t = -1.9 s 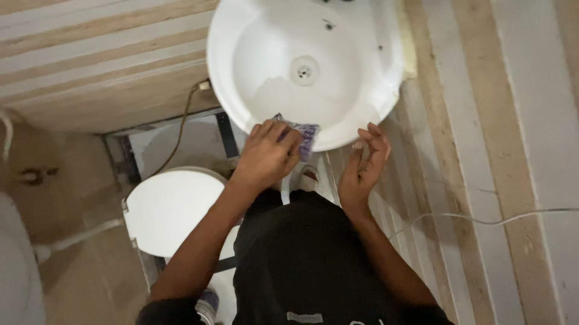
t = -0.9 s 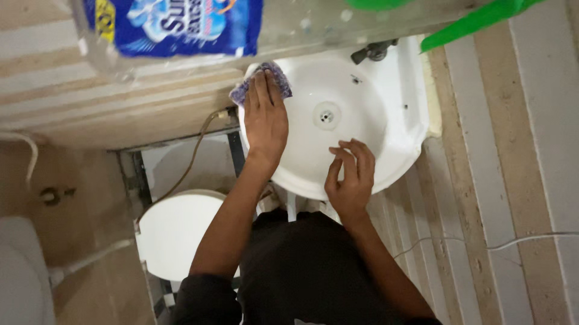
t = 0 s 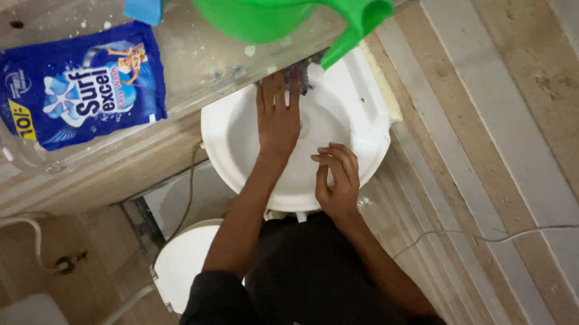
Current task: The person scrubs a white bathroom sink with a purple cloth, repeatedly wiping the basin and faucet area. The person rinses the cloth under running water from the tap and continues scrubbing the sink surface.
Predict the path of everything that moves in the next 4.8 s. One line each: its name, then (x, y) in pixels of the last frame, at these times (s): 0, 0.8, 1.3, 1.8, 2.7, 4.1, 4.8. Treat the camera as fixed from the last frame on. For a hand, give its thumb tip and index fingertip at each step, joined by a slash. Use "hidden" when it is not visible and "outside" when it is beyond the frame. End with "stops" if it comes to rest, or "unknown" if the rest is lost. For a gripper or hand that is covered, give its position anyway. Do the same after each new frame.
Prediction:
purple scrubbing cloth: (291, 79) (322, 84) (336, 96) (361, 155) (321, 186) (241, 119) (240, 148)
left hand: (289, 105)/(291, 77) (326, 110)/(334, 80) (341, 112)/(346, 90) (354, 178)/(369, 160) (333, 211)/(331, 180) (270, 158)/(250, 117) (263, 171)/(246, 149)
right hand: (325, 164)/(316, 158) (362, 168)/(354, 160) (376, 174)/(375, 165) (390, 194)/(396, 179) (381, 196)/(386, 181) (330, 173)/(322, 170) (337, 172)/(327, 168)

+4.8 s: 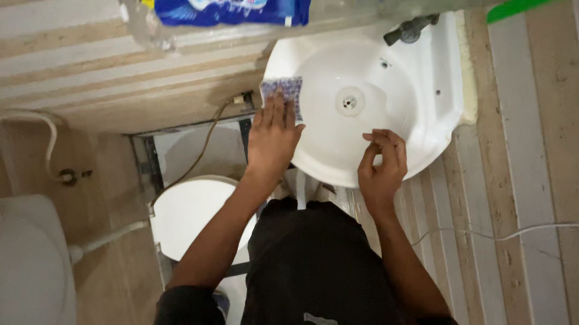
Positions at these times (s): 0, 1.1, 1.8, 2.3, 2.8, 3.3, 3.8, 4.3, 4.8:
purple scrubbing cloth: (281, 97) (391, 149) (408, 107) (408, 70) (360, 43) (322, 45) (307, 47) (286, 85) (344, 166)
left hand: (298, 127)/(288, 99) (391, 154)/(386, 143) (404, 109)/(398, 98) (400, 110)/(416, 81) (352, 83)/(365, 45) (311, 88)/(319, 41) (304, 79)/(307, 40) (277, 110)/(271, 97) (335, 173)/(338, 167)
right hand: (376, 144)/(368, 136) (420, 186)/(418, 178) (422, 180)/(424, 168) (428, 144)/(428, 133) (413, 116)/(409, 105) (411, 117)/(404, 109) (412, 120)/(405, 112) (412, 124)/(406, 118) (428, 121)/(426, 110)

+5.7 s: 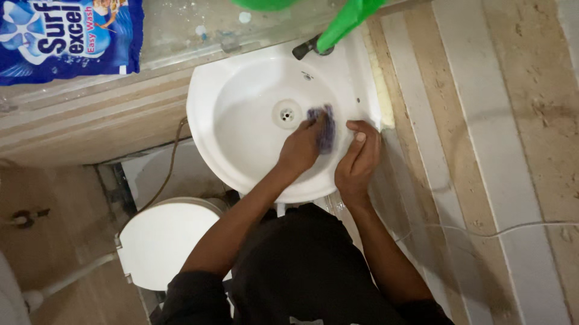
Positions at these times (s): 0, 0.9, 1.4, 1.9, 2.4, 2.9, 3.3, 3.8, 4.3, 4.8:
purple scrubbing cloth: (322, 129) (320, 152) (244, 103) (295, 93) (297, 162) (274, 82) (294, 109) (320, 143) (300, 81) (277, 75)
left hand: (313, 141)/(322, 111) (321, 157)/(318, 144) (250, 127)/(247, 112) (289, 115)/(302, 93) (289, 165)/(299, 156) (244, 120)/(244, 102) (253, 157)/(245, 146) (321, 135)/(325, 139) (293, 90)/(295, 81) (291, 95)/(289, 81)

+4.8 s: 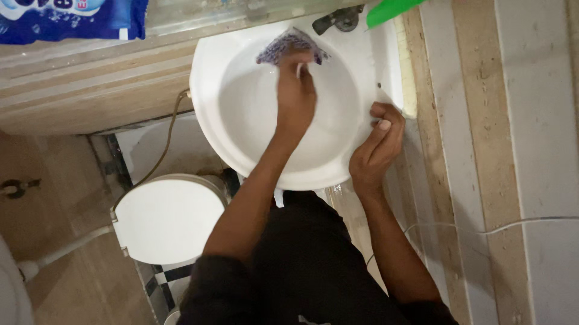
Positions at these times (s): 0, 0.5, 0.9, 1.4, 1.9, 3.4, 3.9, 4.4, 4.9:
purple scrubbing cloth: (291, 49) (270, 44) (235, 94) (316, 151) (346, 86) (277, 48) (280, 104) (282, 157) (334, 138)
left hand: (305, 72)/(304, 56) (274, 87)/(275, 51) (245, 137)/(239, 118) (318, 147)/(311, 146) (345, 81)/(342, 82) (259, 82)/(262, 47) (252, 127)/(244, 117) (304, 141)/(288, 153) (328, 142)/(329, 131)
right hand: (386, 120)/(376, 106) (388, 117)/(375, 104) (389, 119)/(375, 107) (391, 120)/(378, 103) (390, 119)/(375, 106) (394, 117)/(379, 106) (398, 119)/(381, 106) stops

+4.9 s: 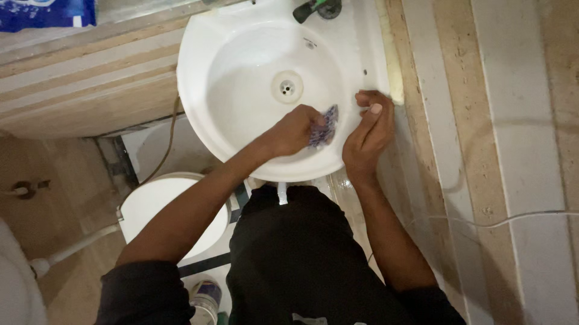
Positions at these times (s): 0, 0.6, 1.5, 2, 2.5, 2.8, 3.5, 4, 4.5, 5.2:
purple scrubbing cloth: (322, 128) (317, 137) (328, 97) (318, 122) (328, 86) (314, 75) (308, 72) (311, 64) (311, 46) (274, 45)
left hand: (316, 132)/(318, 122) (309, 137)/(315, 138) (311, 117)/(326, 89) (307, 123)/(306, 117) (319, 97)/(322, 90) (299, 92)/(310, 69) (313, 82)/(294, 59) (309, 59)/(313, 71) (296, 47)/(313, 39) (293, 67)/(291, 36)

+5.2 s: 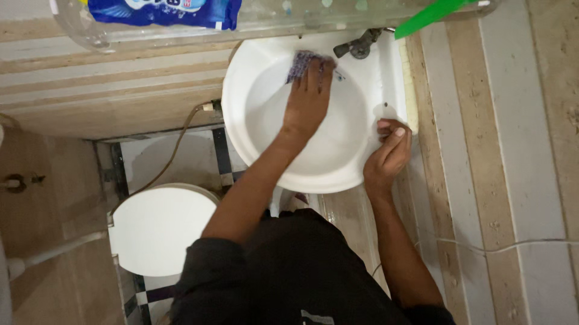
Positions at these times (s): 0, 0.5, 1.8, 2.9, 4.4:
purple scrubbing cloth: (308, 68) (271, 82) (345, 111) (341, 93) (272, 65)
left hand: (322, 89)/(325, 62) (272, 114)/(268, 87) (339, 110)/(337, 104) (337, 105)/(343, 102) (258, 96)/(254, 66)

